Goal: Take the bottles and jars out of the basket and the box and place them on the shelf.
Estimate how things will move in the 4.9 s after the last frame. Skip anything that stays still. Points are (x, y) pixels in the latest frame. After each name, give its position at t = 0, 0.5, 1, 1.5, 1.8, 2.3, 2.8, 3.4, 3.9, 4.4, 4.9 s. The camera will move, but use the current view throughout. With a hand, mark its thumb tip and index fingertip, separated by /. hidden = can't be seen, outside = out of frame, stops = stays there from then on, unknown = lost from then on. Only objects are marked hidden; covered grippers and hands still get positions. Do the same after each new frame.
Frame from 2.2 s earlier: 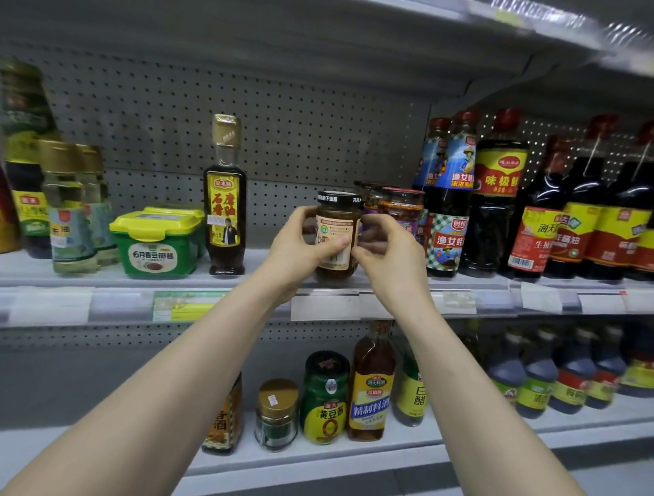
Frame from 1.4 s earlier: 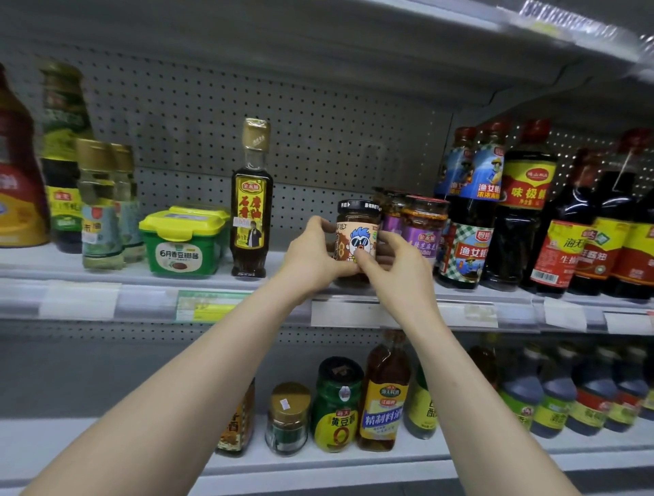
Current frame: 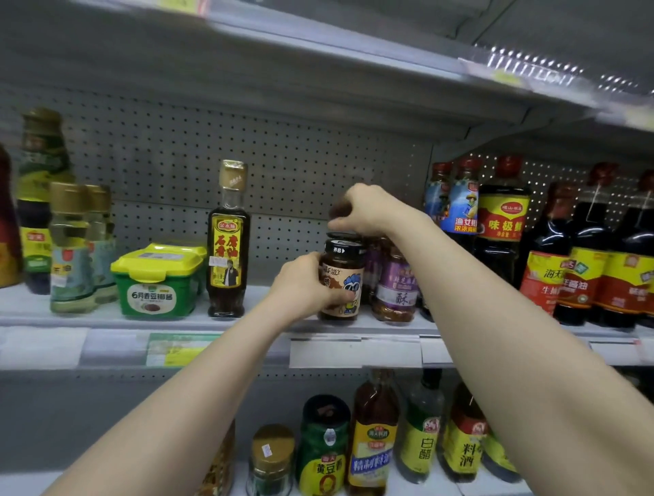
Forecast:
black-lidded sauce jar with cartoon label: (342, 278) (343, 280) (347, 280) (351, 296) hidden hidden hidden hidden hidden hidden hidden
black-lidded sauce jar with cartoon label: (341, 227) (339, 231) (335, 255) (328, 293) hidden hidden hidden hidden hidden hidden hidden
left hand: (354, 297)/(336, 268) (355, 299)/(324, 269) (354, 294)/(321, 253) (303, 397)/(298, 364) outside outside outside outside outside outside outside
right hand: (329, 225)/(337, 216) (314, 236)/(348, 236) (318, 201)/(331, 209) (338, 378)/(331, 370) outside outside outside outside outside outside outside

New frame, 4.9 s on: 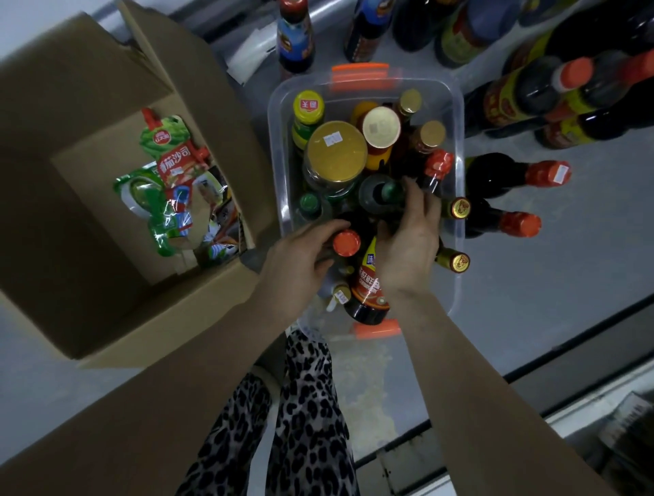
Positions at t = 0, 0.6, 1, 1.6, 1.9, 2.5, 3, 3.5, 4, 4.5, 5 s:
gold-lidded glass jar with green label: (335, 159) (322, 154) (330, 157) (242, 173) (224, 165) (176, 162) hidden hidden hidden hidden hidden
red and yellow oyster sauce squeeze bottle: (376, 131) (376, 131) (376, 131) (372, 133) (371, 133) (376, 133) outside hidden hidden hidden hidden
left hand: (329, 259)/(344, 218) (317, 223)/(312, 173) (300, 210)/(264, 133) (287, 214)/(235, 174) (270, 188)/(226, 160) (233, 181)/(203, 153) unknown
right hand: (389, 221)/(404, 180) (319, 182)/(332, 111) (341, 155)/(383, 131) (383, 160)/(388, 135) (373, 156)/(381, 104) (386, 154)/(402, 101) unknown

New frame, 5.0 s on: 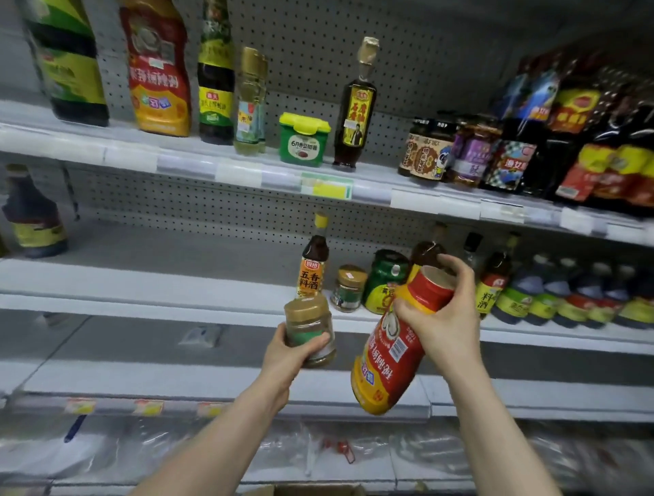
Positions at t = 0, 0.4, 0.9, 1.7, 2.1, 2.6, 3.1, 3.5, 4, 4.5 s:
gold-lidded glass jar with green label: (310, 330) (341, 318) (350, 308) (353, 297) (355, 297) stops
gold-lidded glass jar with green label: (348, 287) (348, 287) (348, 287) (359, 269) stops
red and yellow oyster sauce squeeze bottle: (399, 343) (405, 357) (408, 351) (413, 345) (400, 352) (411, 356) (405, 344) (376, 325) (287, 212) (159, 76)
left hand: (332, 337)/(308, 323) (361, 329)/(330, 309) (369, 319)/(336, 301) (365, 317)/(329, 290) (364, 319)/(332, 298) (367, 315)/(334, 300) (377, 329)/(371, 318) (379, 330)/(366, 312) (297, 220)/(279, 201) (140, 61)/(150, 67)
right hand: (394, 302)/(437, 258) (390, 328)/(419, 289) (394, 329)/(414, 291) (398, 327)/(418, 292) (386, 333)/(405, 298) (395, 337)/(415, 302) (393, 325)/(408, 288) (375, 286)/(389, 247) (296, 204)/(300, 188) (155, 55)/(166, 56)

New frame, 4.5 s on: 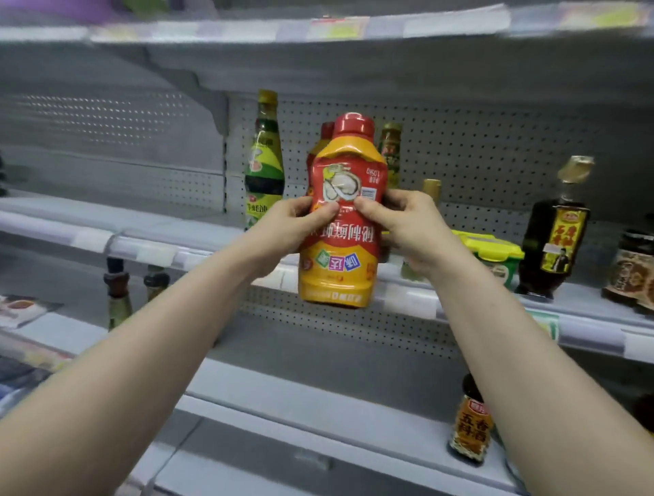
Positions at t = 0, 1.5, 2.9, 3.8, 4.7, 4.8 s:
red and yellow oyster sauce squeeze bottle: (344, 213) (321, 187) hidden hidden hidden hidden
left hand: (339, 207)/(339, 206) (316, 226)/(310, 198) outside outside outside outside
right hand: (353, 200)/(356, 197) (316, 221)/(335, 201) outside outside outside outside

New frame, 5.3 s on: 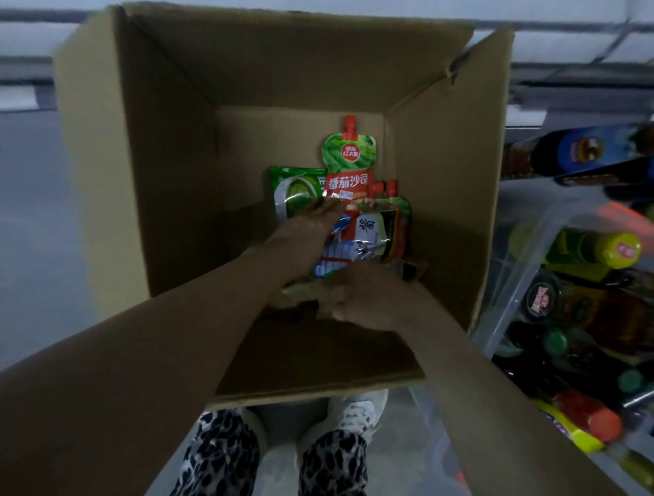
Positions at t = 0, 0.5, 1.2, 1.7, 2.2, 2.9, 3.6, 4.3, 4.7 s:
red and green ketchup spout pouch: (348, 176) (349, 183) (328, 216) (285, 219) (276, 226) (274, 248) (224, 246) hidden hidden
red and green ketchup spout pouch: hidden hidden hidden (390, 199) (383, 208) (285, 199) (286, 281) hidden hidden
blue-striped seasoning packet: (348, 238) (283, 227) (260, 212) stops
green spout pouch: (296, 191) hidden hidden (340, 228) (346, 218) stops
left hand: (323, 230)/(341, 193) (266, 223)/(261, 224) (327, 230)/(309, 198) (289, 219)/(277, 202) (279, 224)/(269, 207) (327, 271)/(300, 216) (257, 241)/(256, 222) unknown
right hand: (333, 307)/(328, 297) (355, 179)/(377, 169) (339, 205)/(335, 203) (375, 236)/(371, 207) (395, 205)/(402, 199) (274, 188)/(285, 161) (291, 282)/(296, 230) unknown

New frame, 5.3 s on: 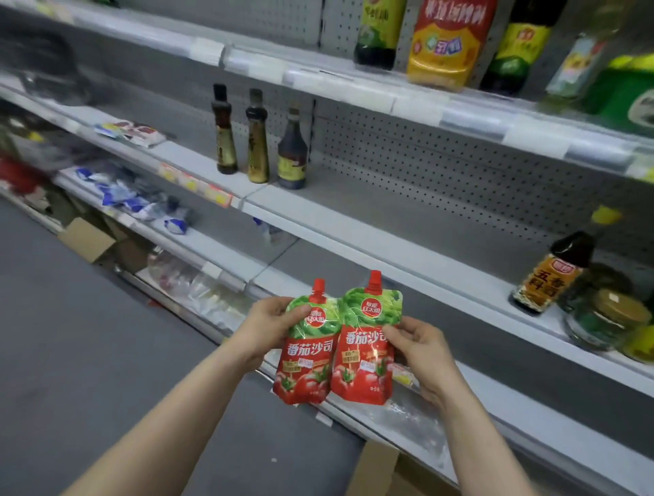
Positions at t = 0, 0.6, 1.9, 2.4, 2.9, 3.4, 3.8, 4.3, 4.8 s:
red and green ketchup spout pouch: (308, 347) (345, 248) (463, 216) (473, 219) (485, 222) (481, 219) (481, 219) hidden hidden
red and green ketchup spout pouch: (366, 343) (441, 243) (456, 240) (461, 243) (476, 248) (477, 247) (477, 247) hidden hidden
left hand: (310, 310)/(312, 314) (346, 222)/(349, 223) (461, 206)/(462, 210) (467, 210)/(467, 216) (481, 216)/(477, 220) (445, 234)/(444, 229) (423, 315)/(427, 312) (417, 452)/(421, 447) outside
right hand: (383, 328)/(379, 324) (460, 243)/(463, 237) (451, 255)/(469, 247) (465, 260)/(473, 257) (495, 262)/(496, 261) (490, 286)/(499, 275) (461, 358)/(465, 345) outside/(457, 494) outside

